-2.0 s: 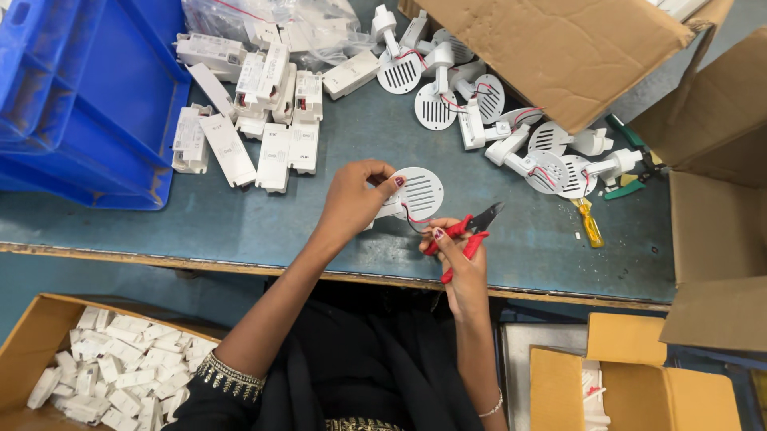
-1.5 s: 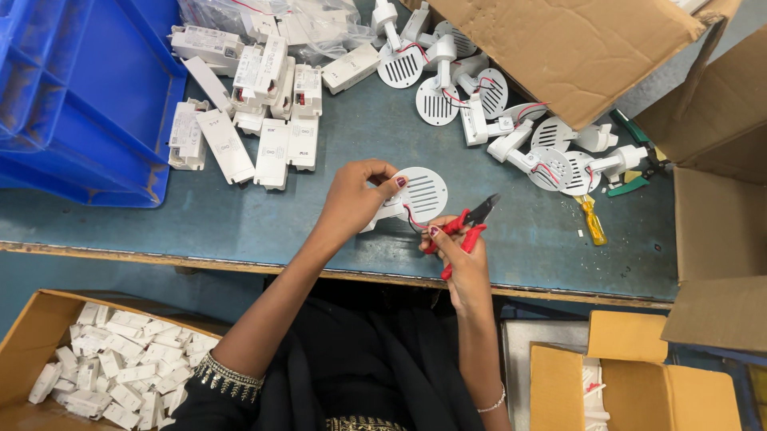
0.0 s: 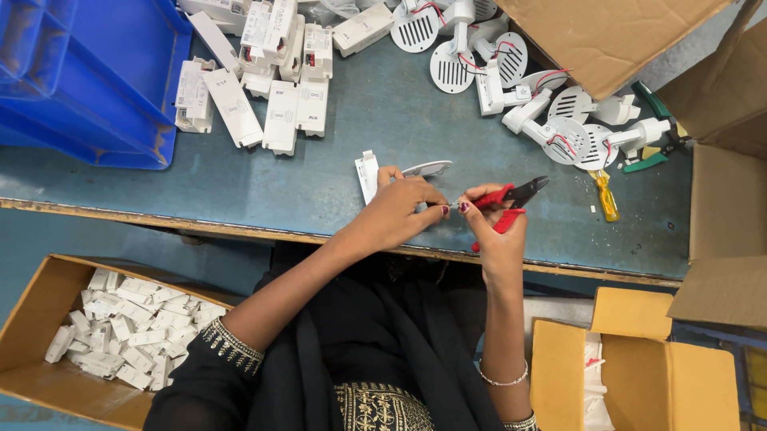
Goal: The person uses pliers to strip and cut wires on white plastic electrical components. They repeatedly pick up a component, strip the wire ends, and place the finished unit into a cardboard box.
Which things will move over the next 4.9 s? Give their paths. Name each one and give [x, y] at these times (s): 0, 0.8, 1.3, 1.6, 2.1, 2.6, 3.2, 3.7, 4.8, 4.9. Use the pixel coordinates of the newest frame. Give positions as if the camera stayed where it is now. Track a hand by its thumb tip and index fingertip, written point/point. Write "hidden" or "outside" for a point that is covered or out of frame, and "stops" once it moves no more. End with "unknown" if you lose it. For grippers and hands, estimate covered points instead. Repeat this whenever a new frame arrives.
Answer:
red-handled cutting pliers: [508, 204] [500, 224] [443, 263] [445, 260] [450, 256] [468, 258] [484, 223] [605, 188] [522, 191] [530, 191]
white fixture with slotted disc: [395, 175] [399, 182] [401, 183] [400, 183] [400, 182] [400, 183] [401, 183] [494, 220] [696, 121] [696, 121]
left hand: [443, 213]/[443, 215] [435, 212]/[438, 224] [436, 221]/[435, 231] [436, 224]/[436, 232] [435, 225]/[438, 233] [435, 225]/[438, 234] [441, 231]/[448, 230] [397, 179]/[404, 175] [468, 209]/[473, 204] [475, 196]/[477, 192]
right hand: [465, 205]/[473, 193] [471, 229]/[465, 221] [422, 275]/[412, 269] [425, 272]/[416, 270] [437, 267]/[435, 284] [444, 264]/[439, 270] [454, 230]/[454, 226] [562, 190]/[563, 192] [496, 187]/[499, 174] [501, 191]/[504, 177]

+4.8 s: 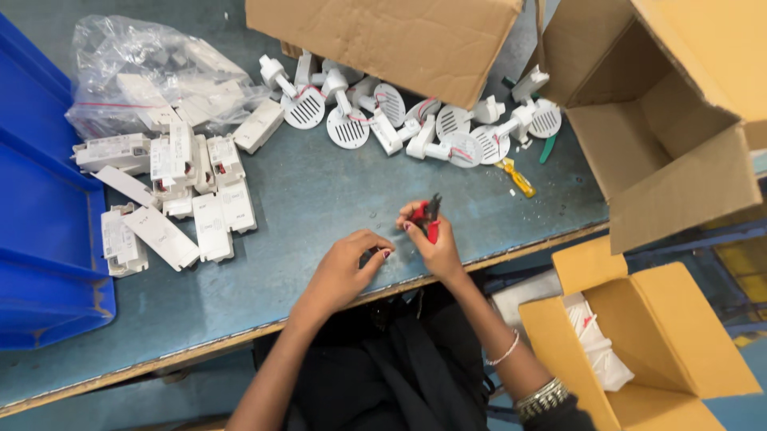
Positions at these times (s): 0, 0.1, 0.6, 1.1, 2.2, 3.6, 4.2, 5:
red-handled cutting pliers: [429, 218] [437, 214] [454, 205] [465, 204] [407, 231] [388, 235] [390, 233] [401, 225]
white fixture with slotted disc: hidden hidden hidden outside [347, 247] [325, 240] stops
left hand: [385, 254]/[389, 248] [387, 241]/[390, 236] outside outside [328, 246]/[346, 246] [353, 239]/[357, 230] [350, 250]/[351, 231] [353, 249]/[354, 235]
right hand: [407, 223]/[405, 211] [414, 224]/[411, 211] [433, 212]/[429, 201] [443, 208]/[440, 199] [380, 235]/[379, 235] [364, 244]/[364, 238] [364, 241]/[361, 237] [380, 228]/[375, 229]

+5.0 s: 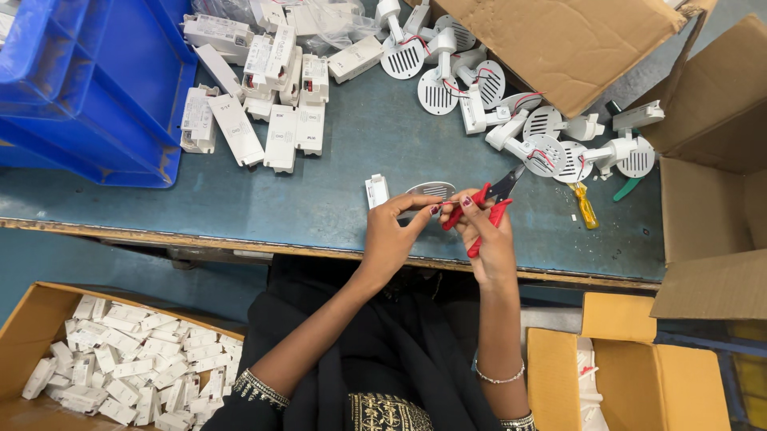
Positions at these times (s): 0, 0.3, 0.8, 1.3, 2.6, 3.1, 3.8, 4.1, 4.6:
red-handled cutting pliers: [488, 204] [486, 202] [483, 204] [484, 204] [456, 243] [458, 243] [461, 237] [503, 223] [469, 202]
white fixture with slotted disc: [404, 192] [405, 192] [406, 192] [407, 192] [415, 196] [414, 197] [412, 194] [421, 191] [420, 170]
left hand: [432, 209]/[437, 196] [434, 209]/[438, 198] [434, 208]/[440, 199] [433, 205]/[439, 198] [436, 207]/[440, 204] [436, 208]/[440, 205] [436, 207]/[439, 203] [445, 204]/[449, 203] [447, 197]/[452, 191]
right hand: [466, 199]/[458, 198] [462, 202]/[456, 200] [460, 204]/[457, 201] [459, 206]/[456, 200] [445, 257]/[436, 257] [449, 256]/[439, 255] [450, 246]/[455, 263] [479, 228]/[479, 230] [453, 204]/[454, 205]

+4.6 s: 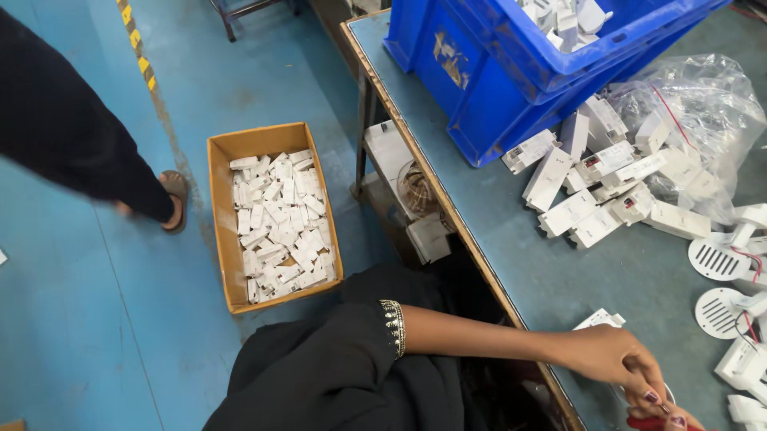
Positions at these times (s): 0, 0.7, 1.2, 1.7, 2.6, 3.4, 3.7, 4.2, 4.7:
red-handled cutting pliers: [659, 424] outside outside outside outside outside outside outside outside
white fixture with slotted disc: [614, 341] [619, 392] outside outside outside stops
white fixture with slotted disc: hidden hidden hidden hidden hidden hidden hidden [694, 363] [641, 314]
left hand: [648, 397]/[654, 397] [613, 356]/[626, 356] [598, 344]/[604, 339] [595, 344]/[605, 339] outside unknown
right hand: [639, 406]/[638, 407] outside outside outside outside outside outside outside outside

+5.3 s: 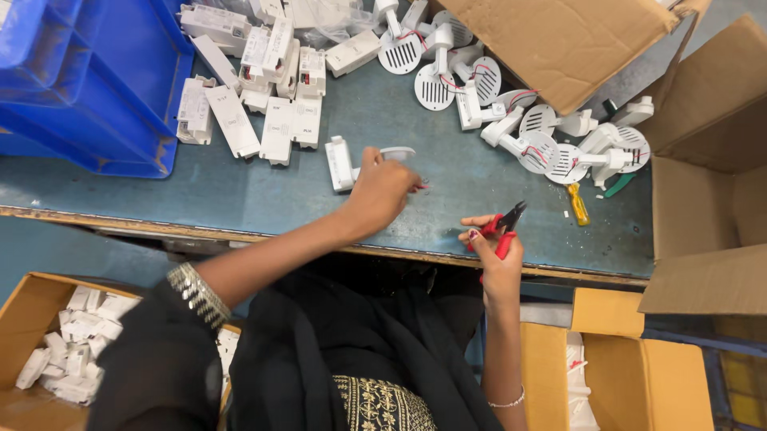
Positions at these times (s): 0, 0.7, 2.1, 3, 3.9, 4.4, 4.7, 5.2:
red-handled cutting pliers: [500, 230] [486, 217] [465, 252] [435, 267] [438, 266] [489, 255] [574, 233] [587, 235]
white fixture with slotted disc: [363, 163] [383, 198] [379, 199] [380, 198] [379, 200] [379, 200] [388, 189] [647, 140]
left hand: [404, 189]/[414, 190] [432, 219]/[431, 215] [424, 223]/[425, 223] [422, 231]/[422, 233] [424, 234]/[423, 234] [423, 234]/[424, 234] [438, 208]/[444, 211] [684, 102]/[696, 95]
right hand: [473, 231]/[474, 222] [452, 216]/[457, 212] [439, 258]/[450, 220] [422, 279]/[410, 272] [428, 276]/[416, 279] [475, 255]/[470, 258] [552, 222]/[561, 216] [574, 223]/[576, 219]

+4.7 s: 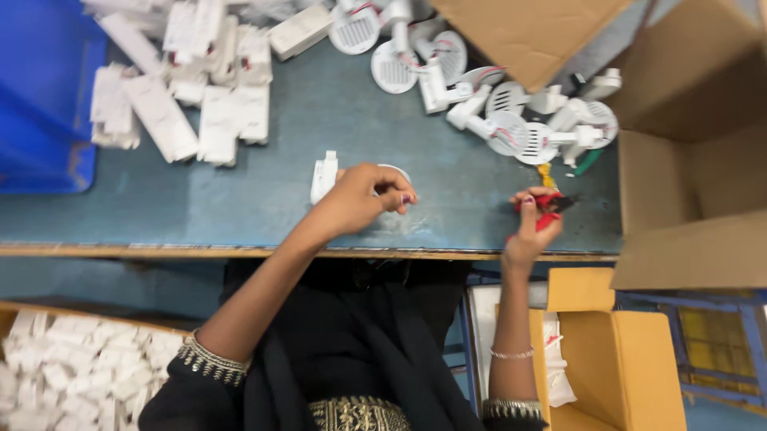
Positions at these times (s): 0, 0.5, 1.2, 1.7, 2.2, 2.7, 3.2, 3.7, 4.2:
red-handled cutting pliers: [548, 207] [560, 206] [577, 198] [570, 197] [529, 205] [484, 200] [483, 205] [451, 207] [482, 208]
white fixture with slotted disc: [351, 178] [610, 104] [569, 77] stops
white fixture with slotted disc: hidden hidden hidden outside [421, 191] [427, 234] [414, 200] [411, 173] [411, 171]
left hand: [407, 196]/[414, 199] [655, 60]/[666, 52] outside outside [384, 170]/[415, 160] [407, 271]/[430, 241] [371, 220]/[400, 206] [424, 210]/[448, 186] [437, 198]/[439, 191]
right hand: [525, 197]/[534, 190] [547, 196]/[549, 190] [555, 191]/[559, 184] [553, 190]/[558, 182] [517, 195]/[505, 184] [456, 201]/[456, 189] [456, 205]/[451, 202] [441, 208]/[447, 195] [462, 207]/[458, 203]

